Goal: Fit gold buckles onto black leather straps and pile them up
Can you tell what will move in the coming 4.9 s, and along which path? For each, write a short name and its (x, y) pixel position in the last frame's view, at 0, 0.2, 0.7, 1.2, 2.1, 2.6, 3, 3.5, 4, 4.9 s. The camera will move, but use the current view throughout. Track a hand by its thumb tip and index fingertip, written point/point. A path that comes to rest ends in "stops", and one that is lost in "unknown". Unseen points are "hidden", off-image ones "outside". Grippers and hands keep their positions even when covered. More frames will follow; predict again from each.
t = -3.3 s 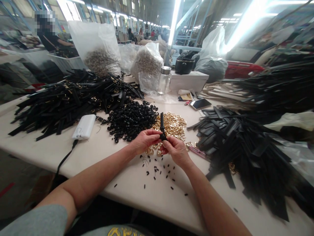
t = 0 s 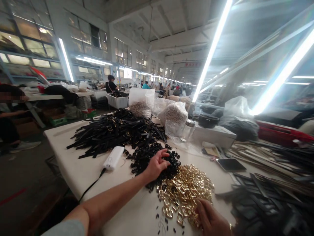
black leather strap: hidden hidden hidden hidden hidden (183, 205) (186, 203) (188, 206) (189, 210) (188, 203)
left hand: (170, 163)/(168, 150) (180, 188)/(183, 174) (173, 182)/(175, 171) (173, 182)/(175, 172) (174, 193)/(179, 188) (182, 202)/(183, 186) (177, 187)/(176, 176) (178, 190)/(178, 178) (183, 206)/(186, 206) (178, 191)/(175, 197)
right hand: (200, 204)/(197, 204) (210, 202)/(208, 203) (231, 209)/(230, 207) (229, 214)/(226, 210) (222, 193)/(217, 194) (187, 202)/(183, 190) (185, 207)/(188, 199) (184, 207)/(184, 202) (183, 206)/(185, 210) (186, 207)/(186, 201)

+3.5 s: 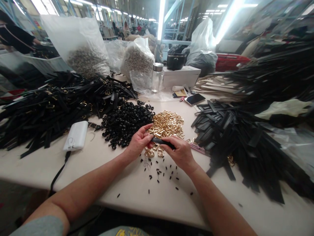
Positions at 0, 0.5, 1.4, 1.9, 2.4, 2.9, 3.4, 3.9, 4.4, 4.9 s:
small black keeper loop: hidden hidden hidden hidden hidden hidden hidden hidden (151, 135) (158, 141)
left hand: (153, 135)/(152, 125) (159, 145)/(162, 143) (154, 136)/(153, 141) (156, 139)/(155, 144) (159, 143)/(156, 147) (136, 133)/(135, 134) (142, 139)/(143, 140) (142, 138)/(143, 138) (152, 134)/(149, 136) (158, 141)/(156, 139)
right hand: (161, 145)/(161, 141) (160, 145)/(162, 146) (162, 144)/(162, 140) (161, 145)/(160, 139) (160, 146)/(162, 147) (169, 140)/(169, 143) (162, 145)/(164, 149) (161, 145)/(164, 149) (163, 143)/(164, 145) (162, 144)/(163, 146)

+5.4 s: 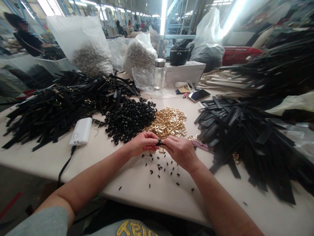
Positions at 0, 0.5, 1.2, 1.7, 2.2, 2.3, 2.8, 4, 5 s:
black leather strap: (163, 144) (164, 145) (169, 140) (169, 138) (165, 137) (165, 138) (157, 143) (164, 135) (165, 136)
gold buckle: hidden hidden hidden hidden (152, 130) (152, 130) (152, 131) (159, 137) (158, 139)
left hand: (160, 141)/(157, 141) (162, 143)/(159, 141) (152, 147)/(149, 145) (149, 147)/(150, 150) (152, 131)/(151, 127) (152, 131)/(151, 128) (153, 135)/(154, 124) (160, 139)/(156, 141) (161, 139)/(157, 141)
right hand: (161, 144)/(164, 146) (164, 139)/(159, 132) (167, 140)/(168, 143) (167, 138)/(167, 141) (166, 139)/(166, 143) (165, 140)/(166, 144) (159, 144)/(161, 149) (161, 139)/(163, 140) (160, 139)/(162, 143)

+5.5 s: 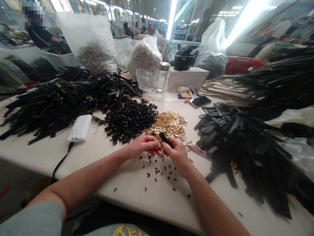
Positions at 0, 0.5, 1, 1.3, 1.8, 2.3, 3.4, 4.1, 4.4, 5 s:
black leather strap: (166, 140) (165, 138) (162, 138) (158, 142) (157, 142) (156, 143) (155, 141) (156, 139) (155, 139) (156, 136)
gold buckle: (160, 144) (160, 143) (157, 138) (156, 138) (159, 144) (154, 140) (156, 142) (157, 143) stops
left hand: (160, 144)/(159, 148) (162, 147)/(157, 146) (158, 140)/(153, 138) (156, 137)/(154, 136) (159, 144)/(159, 141) (156, 137)/(153, 136) (158, 140)/(156, 139) (158, 142)/(156, 141) (158, 141)/(155, 142) (158, 139)/(157, 137)
right hand: (161, 142)/(162, 145) (160, 141)/(160, 143) (159, 141)/(158, 145) (157, 145)/(156, 151) (156, 145)/(156, 152) (155, 147)/(155, 155) (156, 148)/(156, 154) (157, 144)/(160, 156) (157, 146)/(159, 155) (158, 145)/(159, 152)

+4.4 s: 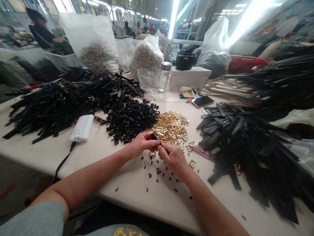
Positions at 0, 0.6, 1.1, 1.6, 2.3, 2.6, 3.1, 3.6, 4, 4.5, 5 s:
black leather strap: (157, 140) (157, 137) (160, 138) (165, 141) (163, 145) (165, 149) (164, 136) (169, 122) (169, 122) (165, 124) (165, 126)
gold buckle: (159, 144) (160, 141) (162, 141) (162, 141) (160, 144) (161, 150) (162, 142) (164, 140) (165, 141) hidden hidden
left hand: (160, 142)/(157, 142) (160, 139)/(159, 137) (161, 140)/(158, 138) (159, 139)/(161, 141) (160, 145)/(159, 142) (159, 150)/(159, 151) (162, 145)/(161, 144) (165, 146)/(162, 148) (149, 129)/(147, 132) (141, 129)/(142, 130) (154, 137)/(155, 137)
right hand: (159, 146)/(160, 156) (160, 145)/(160, 153) (160, 144)/(162, 151) (163, 142)/(167, 151) (164, 144)/(165, 150) (169, 140)/(169, 142) (160, 145)/(159, 140) (164, 141)/(161, 137) (164, 141)/(163, 141) (165, 142)/(166, 146) (165, 141)/(167, 145)

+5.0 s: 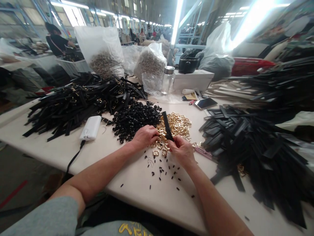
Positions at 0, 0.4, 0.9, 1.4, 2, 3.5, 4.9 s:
black leather strap: (167, 127) (164, 128) (163, 128) (162, 129) (162, 130) (163, 128) (158, 129)
small black keeper loop: hidden (158, 132) (164, 136) (165, 138) (165, 140) (165, 140) (164, 138)
left hand: (158, 137)/(158, 137) (159, 133)/(157, 134) (163, 136)/(163, 134) (164, 139)/(163, 136) (164, 140)/(164, 138) (164, 139)/(163, 138) (162, 136)/(161, 136)

